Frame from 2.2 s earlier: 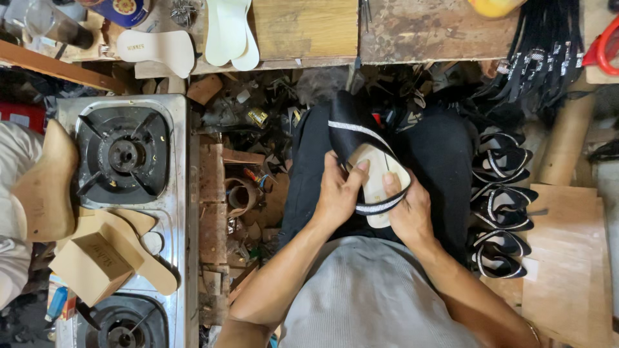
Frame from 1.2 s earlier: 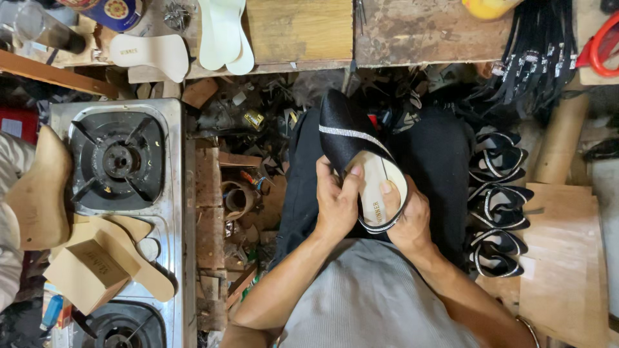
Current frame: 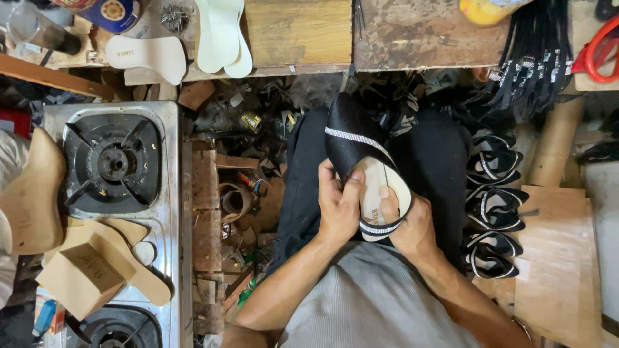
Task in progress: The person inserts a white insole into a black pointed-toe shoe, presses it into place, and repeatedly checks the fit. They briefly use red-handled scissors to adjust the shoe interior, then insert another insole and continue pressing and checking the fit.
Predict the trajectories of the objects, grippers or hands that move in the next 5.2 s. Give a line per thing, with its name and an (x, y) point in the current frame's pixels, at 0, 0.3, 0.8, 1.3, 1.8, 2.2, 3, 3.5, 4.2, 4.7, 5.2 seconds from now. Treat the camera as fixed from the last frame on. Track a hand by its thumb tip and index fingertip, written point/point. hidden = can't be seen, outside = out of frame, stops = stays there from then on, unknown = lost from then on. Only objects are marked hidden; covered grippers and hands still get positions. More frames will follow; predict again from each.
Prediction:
black pointed slingback shoe with cream insole: (365, 164) (357, 160) (350, 158) (358, 161) (354, 167) (377, 193) (366, 201) (350, 197) (354, 199) (345, 205) (337, 207)
left hand: (357, 173)/(346, 157) (348, 165)/(342, 154) (341, 157)/(338, 148) (353, 156)/(348, 150) (343, 154)/(340, 147) (372, 204)/(367, 159) (346, 159)/(368, 155) (316, 148)/(354, 151) (329, 157)/(366, 163) (314, 162)/(352, 165) (293, 167)/(333, 168)
right hand: (383, 190)/(382, 192) (383, 204)/(383, 190) (378, 226)/(377, 191) (371, 227)/(372, 194) (365, 238)/(363, 207) (383, 206)/(394, 171) (373, 194)/(383, 172) (379, 213)/(389, 183) (333, 233)/(357, 213) (339, 248)/(344, 217) (352, 279)/(346, 251)

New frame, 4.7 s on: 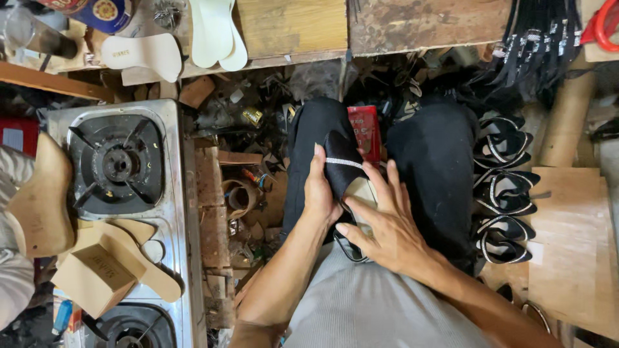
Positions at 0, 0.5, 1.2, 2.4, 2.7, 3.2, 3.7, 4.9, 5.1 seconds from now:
black pointed slingback shoe with cream insole: (348, 189) (340, 191) (326, 161) (309, 163) (301, 166) (318, 160) (325, 143) (342, 155) (342, 155)
red-handled scissors: outside outside outside outside outside outside (588, 34) (391, 143) (395, 152)
left hand: (315, 147)/(354, 148) (294, 154)/(334, 153) (258, 134)/(314, 109) (268, 149)/(314, 140) (260, 153)/(309, 146) (275, 147)/(326, 141) (285, 134)/(326, 122) (314, 146)/(339, 133) (311, 145)/(341, 134)
right hand: (343, 232)/(347, 201) (358, 262)/(351, 234) (363, 215)/(361, 189) (382, 190)/(379, 169) (472, 120)/(474, 106) outside (583, 67)/(589, 26) (382, 162)/(397, 141) (387, 170)/(402, 148)

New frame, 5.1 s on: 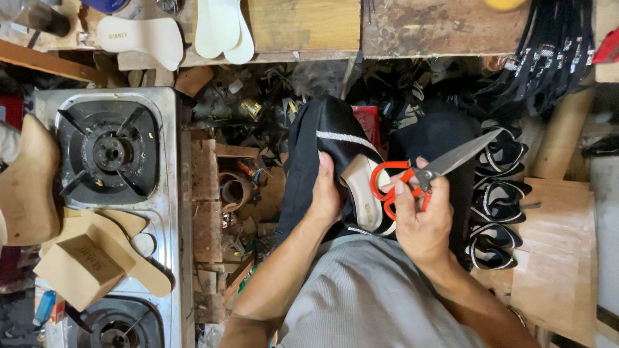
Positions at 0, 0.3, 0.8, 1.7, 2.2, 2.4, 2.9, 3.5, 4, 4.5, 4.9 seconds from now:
black pointed slingback shoe with cream insole: (352, 164) (352, 168) (352, 178) (337, 164) (358, 154) (359, 151) (358, 148) (351, 140) (361, 149) (367, 158) (350, 141)
red-handled scissors: (420, 177) (417, 184) (402, 193) (464, 188) (429, 187) (433, 189) (447, 175) (422, 194) (410, 188) (413, 177) (395, 201)
left hand: (321, 153)/(351, 142) (322, 159)/(352, 145) (324, 169)/(347, 153) (317, 161)/(353, 160) (348, 168)/(363, 149) (350, 165)/(367, 149) (340, 177)/(361, 142) (322, 153)/(363, 137) (338, 162)/(371, 170) (344, 168)/(370, 177) (321, 148)/(359, 143)
right hand: (400, 186)/(416, 164) (401, 192)/(415, 169) (384, 201)/(391, 180) (447, 199)/(466, 163) (413, 202)/(432, 169) (414, 205)/(431, 173) (425, 188)/(446, 158) (402, 206)/(420, 172) (396, 200)/(406, 174) (397, 189)/(410, 159) (384, 210)/(394, 181)

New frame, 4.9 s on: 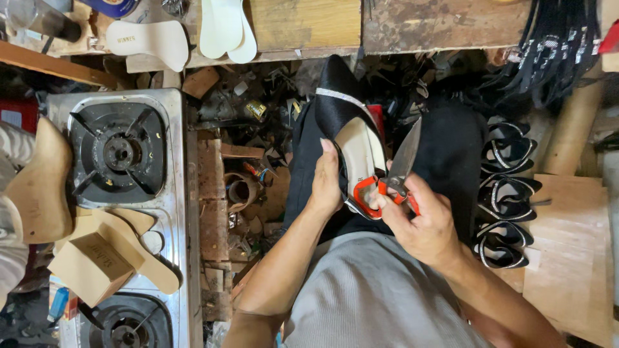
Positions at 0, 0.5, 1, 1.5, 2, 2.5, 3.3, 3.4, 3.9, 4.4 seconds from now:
black pointed slingback shoe with cream insole: (350, 133) (365, 148) (371, 152) (381, 154) (339, 129) (342, 127) (332, 137) (334, 142) (361, 156) (364, 156)
red-handled scissors: (392, 186) (376, 206) (435, 214) (384, 200) (448, 174) (434, 178) (444, 173) (450, 174) (428, 169) (423, 150)
left hand: (322, 140)/(359, 135) (339, 148)/(368, 152) (352, 154)/(367, 162) (361, 156)/(377, 170) (320, 140)/(347, 135) (321, 155)/(345, 135) (310, 158)/(340, 143) (313, 164)/(341, 142) (346, 185)/(362, 157) (341, 176)/(360, 159)
right hand: (383, 198)/(392, 169) (370, 213)/(378, 203) (414, 218)/(428, 181) (376, 210)/(382, 198) (422, 185)/(445, 150) (411, 191)/(436, 156) (428, 185)/(442, 153) (431, 189)/(447, 153) (408, 176)/(441, 144) (403, 165)/(429, 132)

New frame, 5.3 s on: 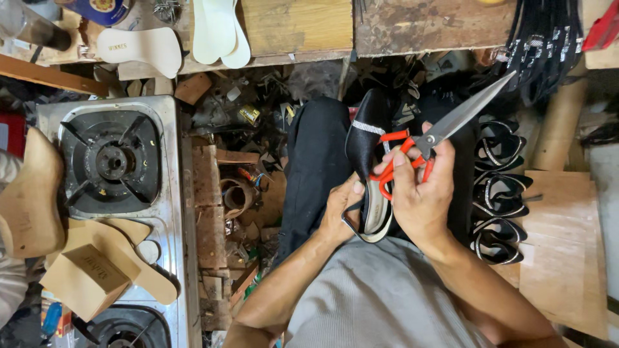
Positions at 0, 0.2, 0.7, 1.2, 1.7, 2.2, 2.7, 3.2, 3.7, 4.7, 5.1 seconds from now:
black pointed slingback shoe with cream insole: (368, 164) (373, 163) (350, 153) (352, 175) (346, 165) (356, 162) (364, 152) (366, 167) (343, 152) (302, 144) (315, 150)
red-handled scissors: (422, 145) (428, 157) (526, 137) (559, 38) (474, 35) (421, 19) stops
left hand: (361, 182)/(375, 161) (361, 184)/(377, 166) (325, 171)/(360, 164) (345, 191)/(362, 176) (338, 180)/(352, 167) (347, 177)/(363, 169) (362, 168)/(358, 160) (362, 170)/(351, 158) (286, 138)/(336, 113) (239, 128)/(295, 104) (252, 132)/(314, 107)
right hand: (400, 157)/(425, 126) (404, 168)/(426, 138) (509, 154)/(537, 123) (567, 46)/(580, 19) (479, 54)/(503, 15) (434, 23)/(433, 6) (379, 154)/(383, 129) (381, 158)/(384, 153) (387, 193)/(372, 177) (363, 206)/(362, 171) (353, 209)/(348, 176)

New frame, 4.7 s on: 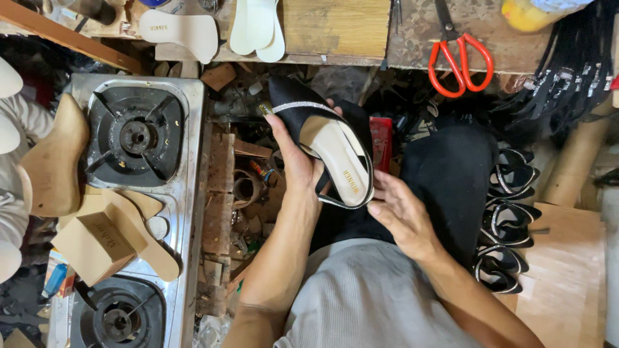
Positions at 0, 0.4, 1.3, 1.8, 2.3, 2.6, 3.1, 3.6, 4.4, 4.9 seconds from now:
black pointed slingback shoe with cream insole: (322, 141) (333, 148) (345, 121) outside hidden hidden hidden hidden hidden hidden
black pointed slingback shoe with grey interior: hidden hidden hidden hidden hidden hidden hidden hidden (414, 170) (401, 186)
left hand: (266, 118)/(320, 103) (277, 123)/(338, 107) (280, 88)/(348, 76) (362, 140)/(372, 126) (356, 137)/(365, 125) (347, 135)/(357, 122) (356, 138)/(366, 124) (363, 136)/(370, 118) (368, 187)/(382, 160) (354, 171)/(358, 147)
right hand: (371, 207)/(375, 174) (361, 209)/(361, 177) (383, 189)/(373, 163) outside unknown

